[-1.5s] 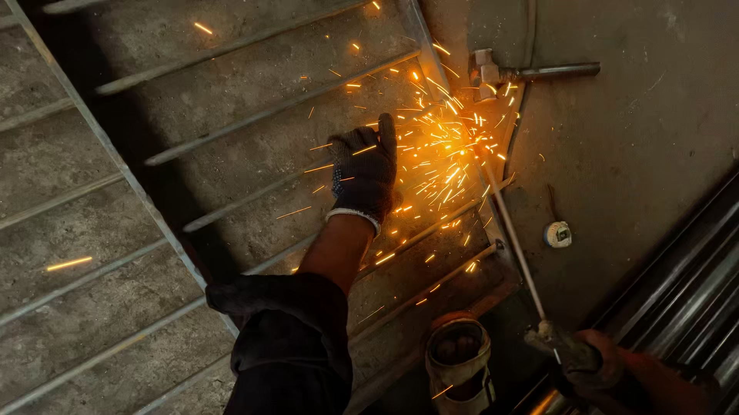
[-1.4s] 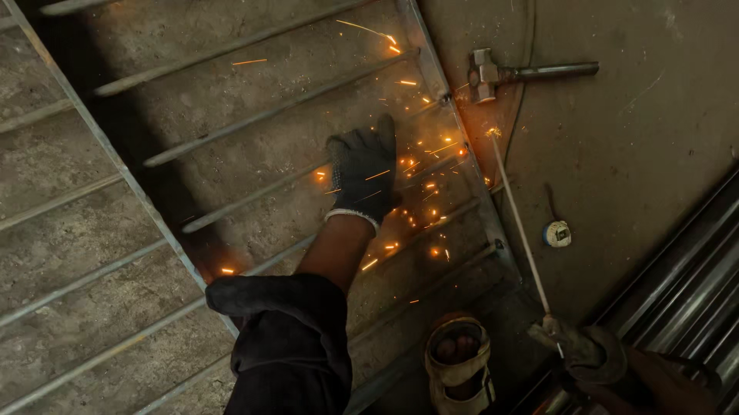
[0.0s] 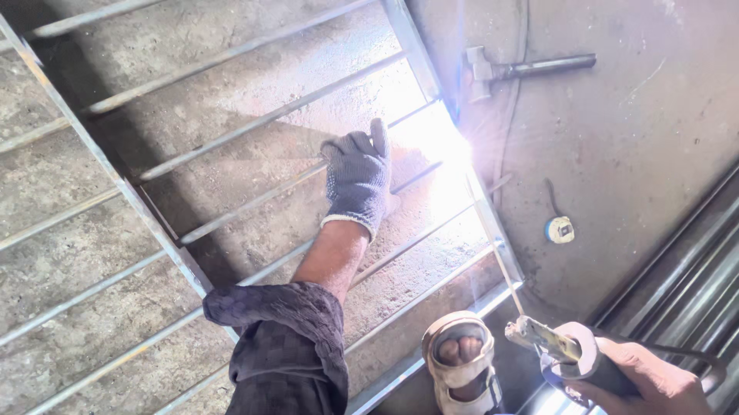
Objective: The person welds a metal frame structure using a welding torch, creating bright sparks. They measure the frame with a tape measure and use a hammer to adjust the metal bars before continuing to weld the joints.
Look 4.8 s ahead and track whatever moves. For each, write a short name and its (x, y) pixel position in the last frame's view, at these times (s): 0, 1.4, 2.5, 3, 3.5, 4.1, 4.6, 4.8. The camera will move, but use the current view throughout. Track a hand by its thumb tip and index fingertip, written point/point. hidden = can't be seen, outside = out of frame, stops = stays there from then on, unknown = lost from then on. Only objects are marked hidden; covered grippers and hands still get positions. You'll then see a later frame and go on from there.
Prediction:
welding electrode holder: (581, 355) (577, 365) (572, 372) (566, 372) (573, 375) (565, 367) (560, 363) (559, 363)
left hand: (380, 176)/(373, 110) (385, 207)/(368, 133) (393, 216)/(372, 137) (382, 185)/(373, 127) (368, 169)/(364, 127) (386, 215)/(364, 139) (385, 218)/(362, 138) (387, 215)/(365, 133)
right hand: (580, 387)/(586, 337) (564, 401)/(581, 348) (575, 410)/(591, 361) (559, 398)/(572, 347) (569, 392)/(582, 344) (560, 395)/(581, 346) (555, 390)/(566, 343) (552, 387)/(560, 339)

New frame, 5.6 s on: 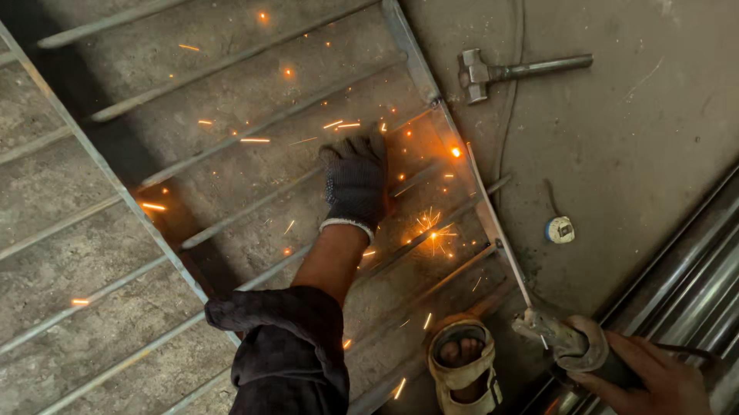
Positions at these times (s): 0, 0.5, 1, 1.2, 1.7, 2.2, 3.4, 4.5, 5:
welding electrode holder: (587, 349) (581, 349) (588, 322) (591, 306) (584, 293) (552, 331) (534, 322) (531, 337) (527, 332)
left hand: (390, 190)/(372, 124) (398, 201)/(371, 122) (389, 200)/(347, 153) (379, 211)/(323, 161) (379, 222)/(320, 166) (379, 216)/(319, 160) (361, 207)/(304, 146) (338, 185)/(309, 137) (364, 189)/(303, 131)
right hand: (580, 376)/(606, 334) (572, 375)/(595, 328) (571, 345)/(601, 308) (581, 326)/(614, 294) (578, 319)/(605, 285) (553, 358)/(561, 329) (534, 346)/(549, 309) (532, 361)/(534, 344) (525, 350)/(545, 318)

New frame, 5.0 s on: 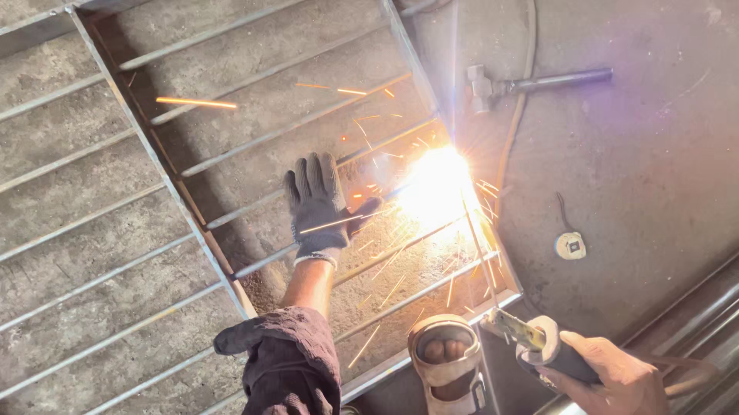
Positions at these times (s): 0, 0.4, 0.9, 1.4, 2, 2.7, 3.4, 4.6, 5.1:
welding electrode holder: (550, 348) (623, 302) (651, 254) (720, 275) stops
tape measure: (570, 246) (570, 246) (570, 246) (570, 246) (570, 246) (570, 246) (553, 327) (498, 322) (548, 320)
thin steel rod: (270, 73) (270, 73) (270, 73) (270, 73) (270, 73) (270, 73) (270, 73) (270, 73) (351, 153)
left hand: (377, 202)/(323, 154) (375, 205)/(329, 165) (302, 242)/(255, 204) outside/(256, 374) outside outside outside (477, 309)/(478, 311) (381, 154)/(359, 141)
right hand: (544, 365)/(565, 331) (599, 319)/(631, 291) (608, 255)/(618, 234) (486, 360)/(485, 334) (668, 334)/(699, 312) outside (544, 336)/(554, 314) (480, 331)/(481, 294) (540, 326)/(531, 300)

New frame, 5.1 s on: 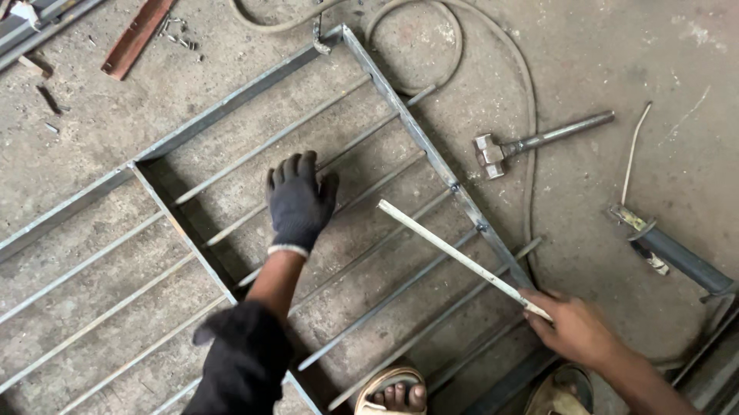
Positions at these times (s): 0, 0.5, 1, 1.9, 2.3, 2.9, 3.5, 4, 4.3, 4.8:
tape measure: (538, 310) (524, 328) (525, 329) (508, 313) (487, 312) (452, 318) (454, 315) (461, 298) (505, 315) (525, 309)
thin steel rod: (304, 178) (303, 176) (313, 181) (312, 187) (317, 184) (314, 184) (306, 191) (306, 191) (306, 191) (317, 191)
left hand: (333, 173)/(313, 162) (320, 171)/(311, 174) (332, 173)/(316, 179) (341, 191)/(317, 170) (351, 197)/(320, 167) (353, 195)/(320, 167) (388, 238)/(368, 215) (446, 284)/(451, 280) (362, 183)/(365, 191) (385, 214)/(357, 178)
right hand: (526, 318)/(517, 292) (519, 334)/(506, 306) (517, 337)/(506, 308) (498, 316)/(494, 292) (477, 318)/(472, 292) (440, 325)/(437, 294) (444, 322)/(444, 288) (445, 304)/(455, 262) (493, 320)/(491, 285) (520, 310)/(518, 295)

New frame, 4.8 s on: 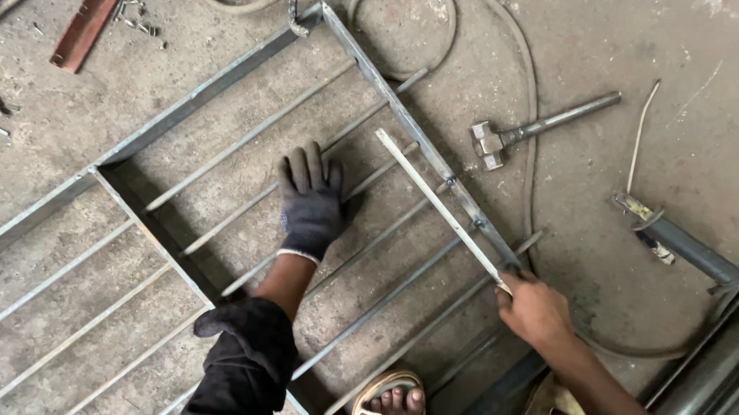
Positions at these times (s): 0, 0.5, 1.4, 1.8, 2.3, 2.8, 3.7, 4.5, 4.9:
left hand: (365, 197)/(336, 159) (371, 199)/(342, 166) (368, 209)/(351, 165) (359, 200)/(350, 172) (360, 203)/(344, 169) (369, 186)/(364, 176) (372, 204)/(363, 203) (384, 200)/(364, 213) (383, 199)/(364, 214)

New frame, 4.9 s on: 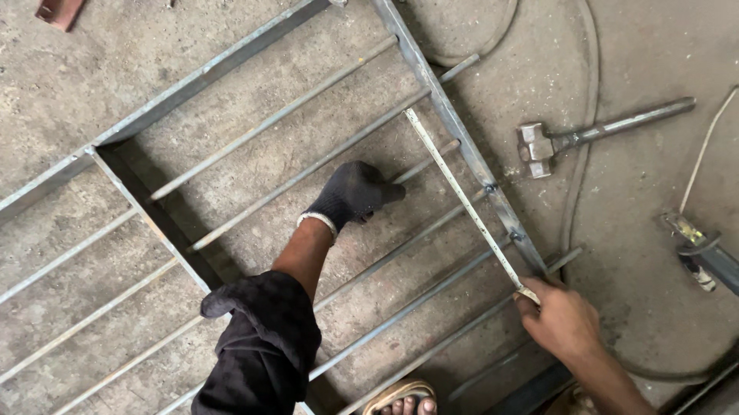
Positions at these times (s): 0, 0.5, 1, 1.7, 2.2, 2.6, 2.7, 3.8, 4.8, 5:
tape measure: (528, 296) (528, 296) (535, 296) (554, 339) (550, 343) (556, 340) (557, 341) (525, 305) (540, 299) (541, 298)
right hand: (521, 302)/(520, 281) (520, 299)/(520, 282) (526, 299)/(530, 281) (548, 349)/(547, 337) (543, 349)/(541, 332) (550, 348)/(547, 332) (551, 347)/(548, 331) (516, 307)/(517, 291) (531, 300)/(532, 283) (531, 299)/(533, 281)

